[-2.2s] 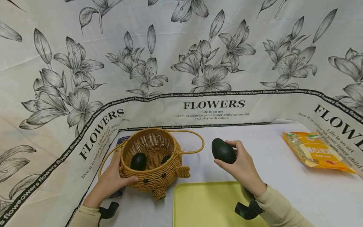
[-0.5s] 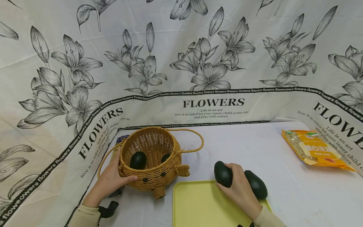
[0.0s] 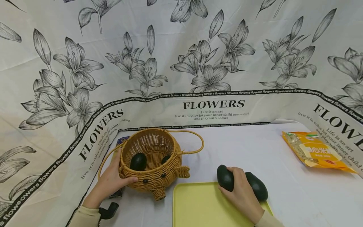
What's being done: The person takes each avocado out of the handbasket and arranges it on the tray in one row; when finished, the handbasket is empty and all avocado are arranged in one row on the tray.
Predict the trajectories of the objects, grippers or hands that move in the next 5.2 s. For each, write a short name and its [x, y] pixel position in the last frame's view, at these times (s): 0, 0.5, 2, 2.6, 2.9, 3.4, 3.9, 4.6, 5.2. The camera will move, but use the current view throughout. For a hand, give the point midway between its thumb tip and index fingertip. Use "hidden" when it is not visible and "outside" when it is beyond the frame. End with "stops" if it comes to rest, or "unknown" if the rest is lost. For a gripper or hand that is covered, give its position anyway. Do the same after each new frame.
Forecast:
dark green avocado: [226, 178] [226, 179] [231, 181] [232, 184] [232, 185] [232, 185] [233, 189] stops
right hand: [229, 177] [226, 177] [231, 179] [230, 182] [230, 182] [230, 180] [237, 169] [240, 153] [235, 145]

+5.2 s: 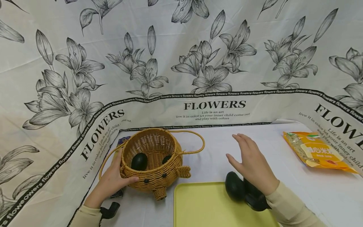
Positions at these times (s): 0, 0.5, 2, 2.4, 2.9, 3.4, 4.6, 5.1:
right hand: [236, 145] [225, 139] [176, 126] [170, 120] [158, 117] [148, 121] [138, 145] [140, 160]

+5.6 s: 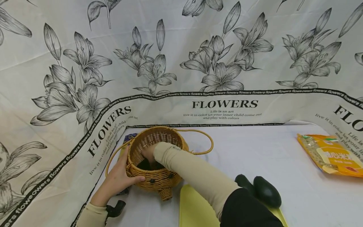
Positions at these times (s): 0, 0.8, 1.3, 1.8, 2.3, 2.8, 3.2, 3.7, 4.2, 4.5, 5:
dark green avocado: [145, 164] [147, 164] [143, 157] [146, 143] [154, 134] [171, 125] [183, 119] [193, 123] [205, 126] [209, 128] [218, 135]
right hand: [154, 163] [157, 165] [149, 155] [151, 142] [158, 134] [173, 124] [184, 118] [194, 120] [204, 123] [209, 125] [218, 132]

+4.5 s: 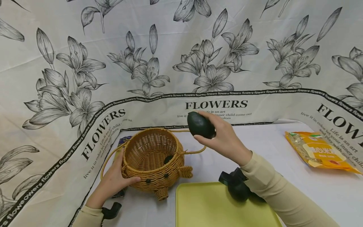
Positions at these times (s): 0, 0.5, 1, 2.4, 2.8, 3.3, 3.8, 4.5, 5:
dark green avocado: [201, 126] [209, 132] [217, 144] [218, 162] [216, 168] [215, 175] [215, 178] [214, 181] [213, 183]
right hand: [201, 124] [210, 131] [217, 142] [219, 159] [217, 164] [216, 172] [217, 176] [217, 179] [216, 181]

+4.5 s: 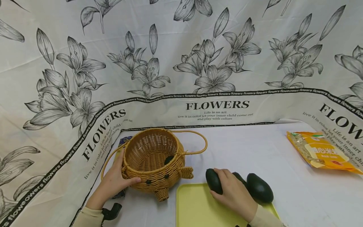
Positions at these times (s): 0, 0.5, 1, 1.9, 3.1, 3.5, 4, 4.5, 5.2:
dark green avocado: [215, 182] [214, 183] [215, 183] [217, 184] [219, 189] stops
right hand: [217, 179] [217, 182] [216, 180] [216, 180] [209, 140] [201, 133] [191, 127] [182, 125] [173, 123]

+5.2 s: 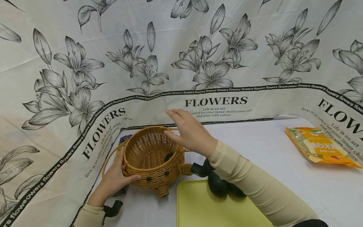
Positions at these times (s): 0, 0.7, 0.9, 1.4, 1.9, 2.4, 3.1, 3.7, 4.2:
right hand: [171, 120] [162, 120] [159, 121] [150, 121] [152, 118] [150, 118] [148, 117] [145, 126] [146, 131]

